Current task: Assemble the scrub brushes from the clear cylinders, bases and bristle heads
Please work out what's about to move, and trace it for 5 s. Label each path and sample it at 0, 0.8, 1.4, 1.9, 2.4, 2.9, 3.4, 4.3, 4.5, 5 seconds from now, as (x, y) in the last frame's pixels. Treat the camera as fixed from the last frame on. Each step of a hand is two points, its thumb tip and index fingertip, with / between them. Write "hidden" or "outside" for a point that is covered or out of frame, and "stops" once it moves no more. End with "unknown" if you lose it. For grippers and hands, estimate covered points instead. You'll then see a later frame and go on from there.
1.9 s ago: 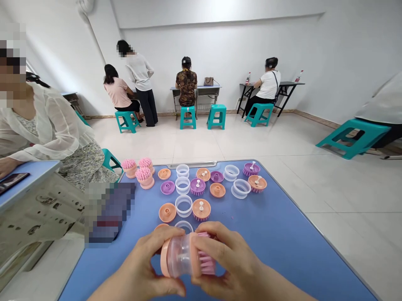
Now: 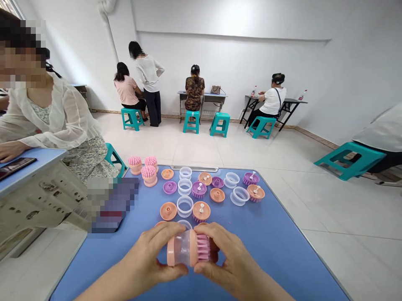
pink bristle head with peach rim: (200, 248) (202, 240) (205, 244) (202, 242) (201, 239) (212, 249) (211, 248) (206, 253) (205, 255) (209, 246)
clear plastic cylinder: (182, 249) (185, 243) (188, 245) (185, 243) (181, 238) (189, 244) (188, 243) (185, 248) (183, 250) (192, 251)
peach round base: (171, 251) (174, 246) (176, 248) (173, 246) (170, 239) (173, 243) (170, 244) (173, 248) (171, 250) (180, 254)
left hand: (184, 263)/(188, 230) (180, 261)/(188, 224) (183, 260)/(189, 226) (180, 258)/(187, 225) (184, 262)/(185, 223) (185, 268)/(188, 226) (177, 274)/(186, 225) (184, 278)/(188, 226) (182, 282)/(189, 230) (184, 266)/(192, 231)
right hand: (195, 269)/(193, 234) (196, 263)/(196, 221) (195, 264)/(191, 228) (198, 259)/(193, 233) (197, 263)/(198, 213) (209, 259)/(204, 237) (208, 264)/(205, 238) (203, 270)/(198, 243) (202, 270)/(196, 250) (200, 260)/(195, 234)

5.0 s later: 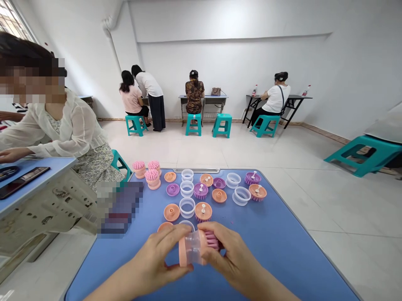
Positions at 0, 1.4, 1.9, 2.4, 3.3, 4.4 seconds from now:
pink bristle head with peach rim: (209, 243) (203, 236) (205, 243) (204, 239) (206, 242) (205, 245)
clear plastic cylinder: (193, 248) (187, 238) (188, 244) (187, 241) (190, 244) (189, 249)
peach round base: (182, 252) (177, 241) (177, 246) (177, 245) (180, 248) (178, 251)
left hand: (187, 264)/(192, 230) (185, 257)/(187, 223) (188, 266)/(187, 225) (188, 258)/(185, 224) (187, 255)/(188, 226) (185, 265)/(187, 239)
right hand: (200, 256)/(195, 233) (199, 257)/(195, 221) (198, 260)/(194, 227) (198, 260)/(196, 222) (197, 258)/(195, 225) (197, 272)/(195, 222)

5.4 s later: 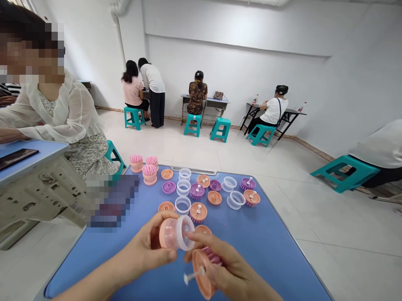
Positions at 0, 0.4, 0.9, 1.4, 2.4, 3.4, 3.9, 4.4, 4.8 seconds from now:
pink bristle head with peach rim: (205, 270) (218, 271) (217, 291) (222, 259) (201, 243) (202, 237) (199, 242) (198, 242) (201, 240)
clear plastic cylinder: (181, 233) (190, 235) (183, 284) (180, 249) (179, 223) (179, 231) (181, 236) (179, 237) (183, 239)
peach round base: (166, 234) (167, 238) (167, 255) (161, 237) (161, 231) (157, 235) (158, 253) (157, 256) (163, 245)
left hand: (177, 256)/(181, 223) (176, 255)/(179, 220) (175, 285)/(176, 260) (175, 250)/(188, 233) (182, 234)/(182, 212) (177, 244)/(180, 216) (181, 241)/(186, 234) (181, 236)/(181, 248) (182, 255)/(183, 225)
right hand: (204, 265)/(186, 242) (219, 264)/(195, 252) (214, 286)/(193, 296) (225, 251)/(200, 239) (198, 254)/(190, 229) (197, 254)/(197, 222) (194, 255)/(193, 227) (195, 254)/(191, 232) (199, 250)/(190, 225)

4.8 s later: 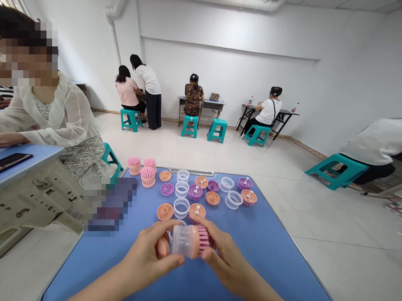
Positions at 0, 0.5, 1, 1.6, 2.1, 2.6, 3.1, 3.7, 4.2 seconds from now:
pink bristle head with peach rim: (200, 241) (200, 239) (203, 242) (193, 258) (204, 240) (203, 239) (203, 239) (204, 241) (200, 241)
clear plastic cylinder: (183, 241) (181, 239) (184, 248) (173, 256) (186, 237) (188, 240) stops
peach round base: (163, 247) (161, 246) (163, 253) (169, 230) (166, 236) (173, 240) (173, 239) (170, 238) (172, 241)
left hand: (182, 257)/(183, 227) (180, 257)/(180, 224) (182, 267)/(182, 223) (167, 223)/(178, 226) (172, 257)/(177, 216) (183, 266)/(178, 222) (182, 268)/(178, 220) (182, 269)/(176, 219) (184, 277)/(178, 223)
right hand: (198, 251)/(189, 226) (194, 261)/(192, 223) (196, 254)/(191, 236) (191, 268)/(186, 241) (198, 252)/(198, 226) (198, 252)/(199, 228) stops

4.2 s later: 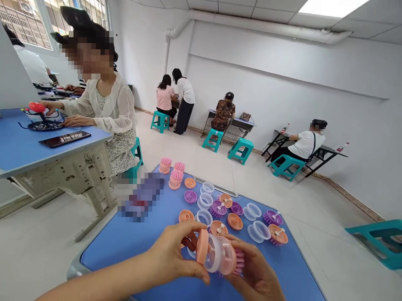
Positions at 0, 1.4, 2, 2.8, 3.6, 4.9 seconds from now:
pink bristle head with peach rim: (233, 259) (233, 259) (231, 259) (230, 259) (222, 262) (229, 263)
clear plastic cylinder: (216, 253) (217, 255) (216, 255) (215, 254) (205, 253) (210, 259)
peach round base: (202, 247) (201, 245) (202, 248) (202, 249) (194, 247) (197, 256)
left hand: (215, 289)/(208, 231) (213, 281)/(206, 249) (212, 286)/(209, 244) (215, 289)/(212, 239) (213, 250)/(199, 260) (207, 300)/(212, 239)
right hand: (229, 270)/(229, 245) (228, 272)/(226, 245) (229, 270)/(226, 244) (225, 271)/(223, 244) (221, 273)/(219, 249) (225, 270)/(215, 249)

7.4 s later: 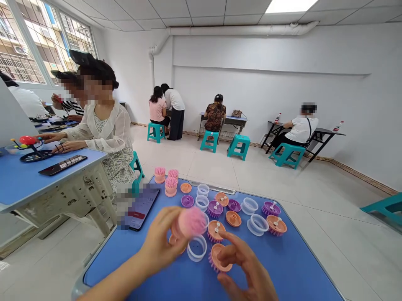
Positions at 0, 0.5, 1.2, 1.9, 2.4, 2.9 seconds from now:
pink bristle head with peach rim: (193, 222) (168, 195) stops
clear plastic cylinder: (183, 226) (167, 201) (170, 202) stops
peach round base: (177, 230) (166, 206) (170, 206) stops
left hand: (187, 232)/(189, 214) (174, 202)/(169, 200) (173, 201)/(163, 188) (195, 247)/(195, 222) (198, 272)/(199, 229) (196, 266)/(198, 240)
right hand: (219, 271)/(224, 235) (223, 266)/(214, 248) (247, 238)/(239, 230) (228, 279)/(225, 248) (222, 279)/(218, 252) (220, 269)/(216, 256)

